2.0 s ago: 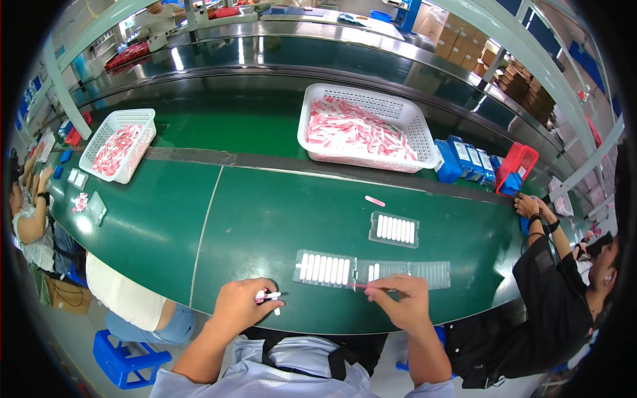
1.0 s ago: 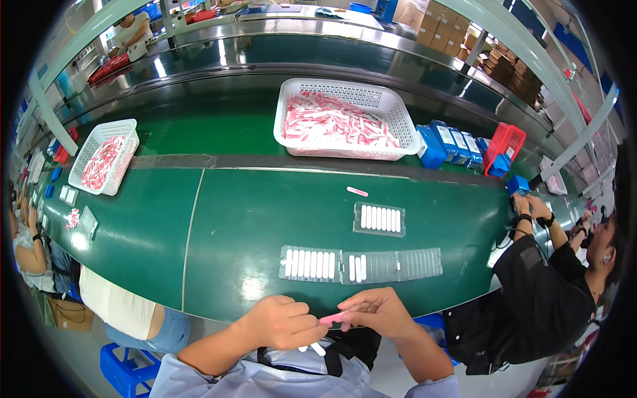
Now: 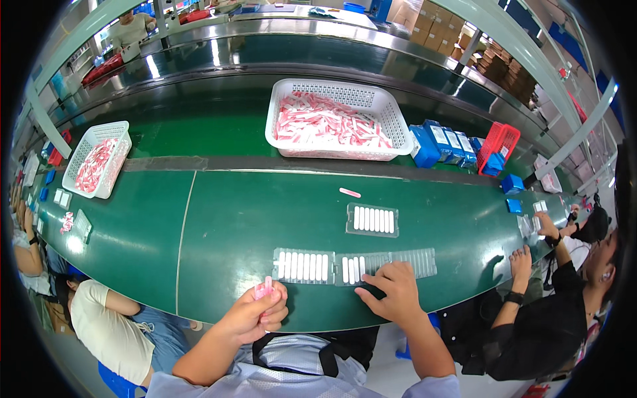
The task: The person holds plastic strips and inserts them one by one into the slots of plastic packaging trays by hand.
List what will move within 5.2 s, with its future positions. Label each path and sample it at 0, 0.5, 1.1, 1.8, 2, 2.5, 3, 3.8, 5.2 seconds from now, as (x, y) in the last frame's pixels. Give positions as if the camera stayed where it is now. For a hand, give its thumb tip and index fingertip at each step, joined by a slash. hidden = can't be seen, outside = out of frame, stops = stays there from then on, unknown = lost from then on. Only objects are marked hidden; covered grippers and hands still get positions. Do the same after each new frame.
bunch of pink and white strips: (264, 292) (267, 295) (287, 298) (297, 305) (306, 305) (317, 321) (291, 310) (313, 316) (315, 311)
pink and white plastic strip: hidden hidden (296, 292) (366, 267) stops
pink and white plastic strip: hidden hidden hidden hidden hidden (340, 310) (373, 266) stops
pink and white plastic strip: hidden hidden hidden hidden hidden hidden hidden (357, 285) (377, 268)
left hand: (277, 291)/(283, 298) (283, 297)/(287, 302) (300, 304)/(308, 306) (313, 306)/(327, 294) (320, 309)/(334, 297) (330, 327)/(346, 324) (306, 309)/(321, 307) (327, 324)/(340, 315) (331, 325)/(342, 310)
right hand: (362, 294)/(367, 276) (356, 296)/(359, 270) (353, 298)/(358, 277) (369, 291)/(373, 278) (369, 293)/(374, 279) (351, 301)/(350, 300) (378, 285)/(378, 274) (371, 281)/(370, 280) (392, 273)/(398, 271)

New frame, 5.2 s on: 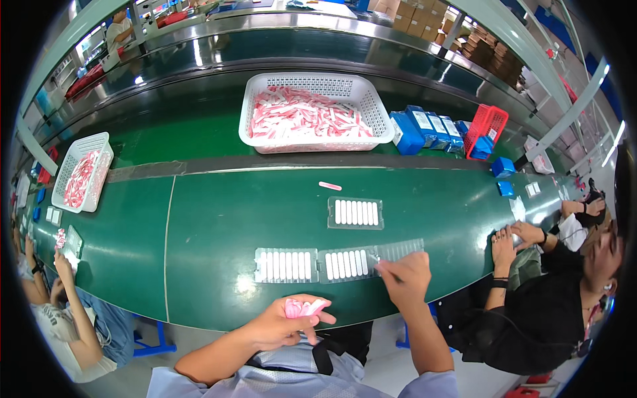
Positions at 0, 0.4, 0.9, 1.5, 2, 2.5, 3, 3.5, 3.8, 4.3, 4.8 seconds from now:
bunch of pink and white strips: (303, 309) (310, 309) (291, 322) (296, 354) (245, 297) (236, 289) (253, 274) (282, 226) (351, 210) (306, 269) (288, 288)
clear slotted plastic tray: (286, 266) (286, 266) (286, 266) (286, 266) (286, 266) (286, 266) (288, 265) (301, 227) (358, 209) stops
clear slotted plastic tray: (348, 264) (348, 264) (348, 264) (348, 264) (348, 264) (348, 264) (348, 264) (348, 264) (348, 264) (345, 268) (295, 260)
clear slotted plastic tray: (402, 255) (402, 255) (402, 255) (402, 255) (402, 255) (402, 255) (401, 258) (400, 260) (395, 261) (392, 267) (348, 275)
pink and white plastic strip: hidden (328, 310) (373, 284) (384, 257) (384, 253) (389, 245) (385, 259) (382, 261) (382, 261) (378, 269) (336, 272)
left hand: (320, 324)/(330, 307) (326, 321)/(330, 308) (308, 332)/(313, 327) (312, 366)/(318, 362) (274, 307)/(271, 300) (263, 295)/(256, 279) (278, 289)/(263, 249) (297, 246)/(286, 212) (357, 237)/(347, 201) (329, 282)/(324, 259) (304, 284)/(317, 277)
right hand: (380, 267)/(386, 265) (360, 295)/(360, 283) (389, 279)/(386, 284) (391, 255)/(388, 246) (391, 253)/(387, 240) (397, 243)/(398, 242) (388, 258)/(386, 238) (394, 277)/(402, 245) (388, 279)/(399, 247) (384, 285)/(399, 252) (334, 291)/(350, 257)

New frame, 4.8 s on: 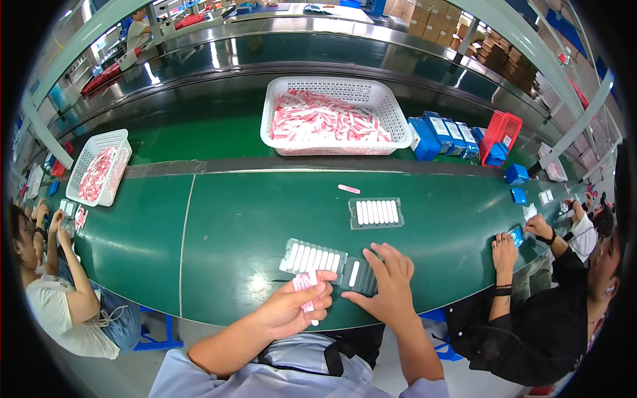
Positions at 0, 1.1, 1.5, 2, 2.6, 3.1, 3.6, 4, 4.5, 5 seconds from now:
bunch of pink and white strips: (306, 288) (306, 304) (289, 295) (285, 295) (300, 300) (297, 305) (309, 318) (313, 321) (309, 314) (318, 321)
pink and white plastic strip: hidden (334, 303) (375, 279) (366, 277) (362, 272) stops
pink and white plastic strip: hidden hidden (321, 294) (316, 295) (355, 276) (368, 273) stops
pink and white plastic strip: hidden hidden hidden hidden hidden hidden hidden (332, 324) (374, 274) (372, 275)
left hand: (321, 284)/(335, 278) (326, 312)/(338, 302) (311, 297)/(317, 296) (305, 295)/(311, 296) (321, 303)/(328, 300) (312, 310)/(328, 303) (325, 327)/(345, 312) (326, 332)/(344, 324) (324, 321)/(338, 317) (326, 336)/(346, 324)
right hand: (350, 292)/(368, 259) (350, 307)/(347, 294) (386, 280)/(386, 276) (369, 280)/(373, 254) (366, 280)/(362, 277) (366, 277)/(362, 256) (332, 322)/(332, 313) (348, 315)/(348, 305) (376, 292)/(382, 284) (342, 320)/(346, 304)

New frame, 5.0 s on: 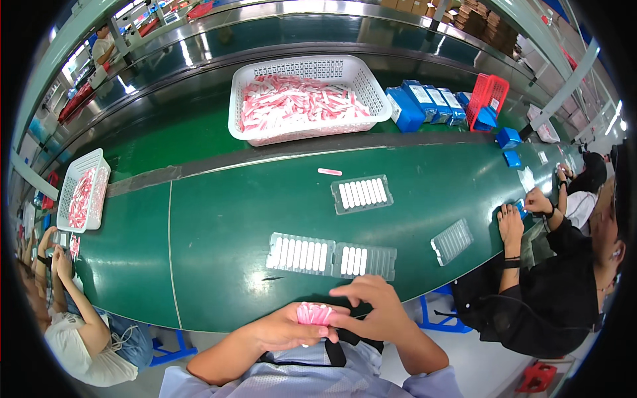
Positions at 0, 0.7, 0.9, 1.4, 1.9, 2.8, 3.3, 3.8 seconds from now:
bunch of pink and white strips: (315, 315) (319, 310) (314, 309) (317, 312) (314, 313) (309, 308) (305, 298) (315, 301)
pink and white plastic strip: hidden (346, 302) (382, 263) (370, 266) stops
pink and white plastic strip: hidden hidden hidden hidden (337, 319) (378, 280) (376, 259) (376, 262)
left hand: (325, 331)/(344, 315) (333, 319)/(345, 309) (328, 315)/(339, 304) (326, 319)/(335, 287) (329, 322)/(339, 320) (326, 310)/(334, 308) (320, 301)/(326, 301) (332, 301)/(342, 300)
right hand: (338, 313)/(340, 296) (356, 302)/(355, 299) (379, 275)/(385, 266) (342, 318)/(340, 303) (348, 318)/(345, 312) (393, 275)/(385, 274) (380, 261)/(380, 241) (351, 299)/(346, 290)

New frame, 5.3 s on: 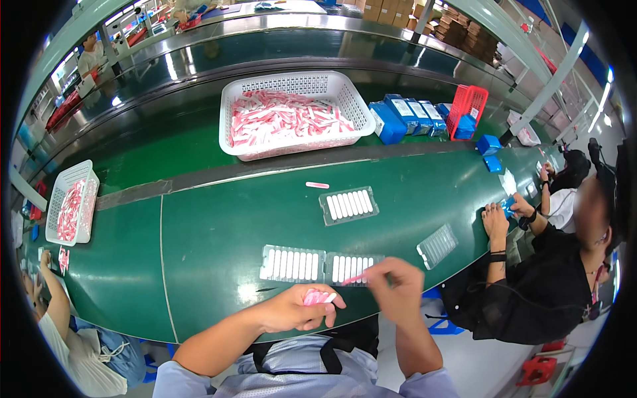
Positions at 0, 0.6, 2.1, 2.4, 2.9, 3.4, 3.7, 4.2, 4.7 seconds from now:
bunch of pink and white strips: (317, 298) (312, 291) (237, 241) (274, 223) (326, 209) (326, 216) (332, 217) (309, 226) (244, 242)
clear slotted plastic tray: (293, 265) (293, 265) (264, 239) (298, 221) (346, 210) (346, 218) (351, 219) (369, 212) (369, 212)
clear slotted plastic tray: (354, 270) (355, 270) (356, 236) (409, 213) stops
clear slotted plastic tray: (437, 246) (437, 246) (437, 246) (437, 246) (406, 272) (361, 269) (367, 266) (366, 266) (304, 250)
pink and white plastic strip: (354, 279) (376, 272) hidden hidden hidden hidden hidden hidden hidden
left hand: (335, 310)/(343, 308) (332, 301)/(334, 301) (262, 263)/(247, 228) (295, 244)/(280, 209) (343, 232)/(328, 197) (341, 239)/(330, 205) (346, 240)/(338, 206) (332, 227)/(336, 228) (256, 240)/(273, 236)
right hand: (366, 278)/(368, 277) (373, 291)/(380, 278) (374, 248)/(372, 216) (388, 259)/(400, 222) (384, 295)/(419, 261) (349, 288)/(389, 245) (392, 243)/(419, 222) (382, 277)/(400, 240) (314, 269)/(323, 223)

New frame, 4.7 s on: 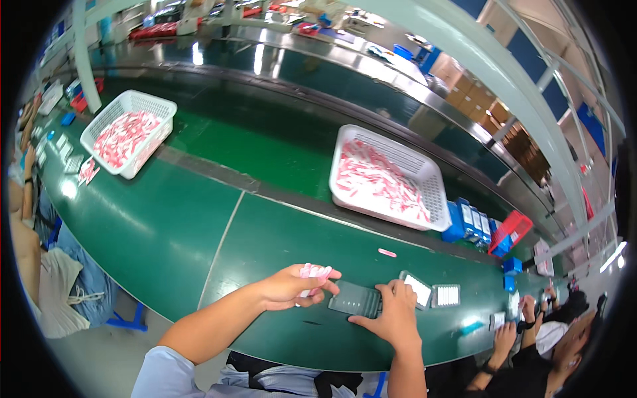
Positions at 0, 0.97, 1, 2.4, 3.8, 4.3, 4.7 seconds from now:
bunch of pink and white strips: (314, 274) (316, 282) (317, 282) (311, 283) (319, 301) (315, 296) (315, 293)
pink and white plastic strip: hidden (355, 283) (356, 283) (339, 293) stops
pink and white plastic strip: hidden hidden hidden hidden (337, 310) (354, 298) (351, 297)
left hand: (330, 278)/(339, 279) (330, 290)/(339, 284) (330, 290)/(339, 284) (327, 289)/(332, 288) (330, 311)/(338, 306) (326, 308)/(335, 297) (325, 306)/(336, 287)
right hand: (357, 318)/(382, 285) (369, 291)/(368, 282) (369, 292)/(368, 282) (357, 292)/(359, 292) (350, 306)/(351, 304) (358, 300)/(360, 291) (354, 299)/(370, 270)

